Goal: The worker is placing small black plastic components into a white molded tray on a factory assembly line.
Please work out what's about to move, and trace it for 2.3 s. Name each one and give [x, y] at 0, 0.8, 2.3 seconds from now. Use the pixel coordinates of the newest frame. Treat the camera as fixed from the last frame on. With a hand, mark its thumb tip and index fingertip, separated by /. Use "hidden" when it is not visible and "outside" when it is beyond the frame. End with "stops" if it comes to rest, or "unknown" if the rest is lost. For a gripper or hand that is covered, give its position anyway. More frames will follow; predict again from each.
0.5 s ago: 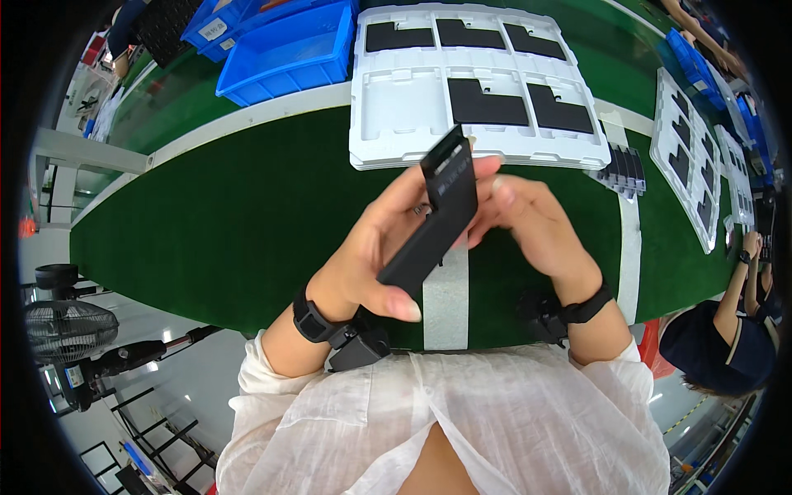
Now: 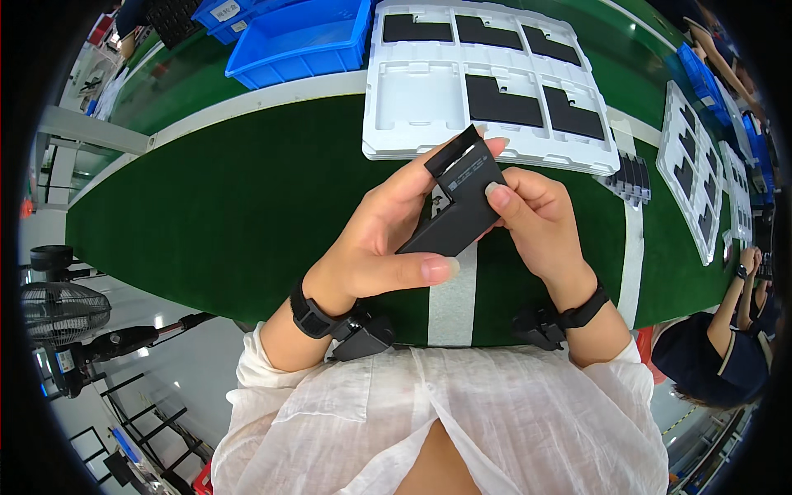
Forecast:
left hand: [453, 271]/[474, 132] [466, 309]/[474, 134] [444, 184]/[467, 149]
right hand: [491, 185]/[472, 202] [489, 188]/[477, 205] [495, 188]/[486, 185]

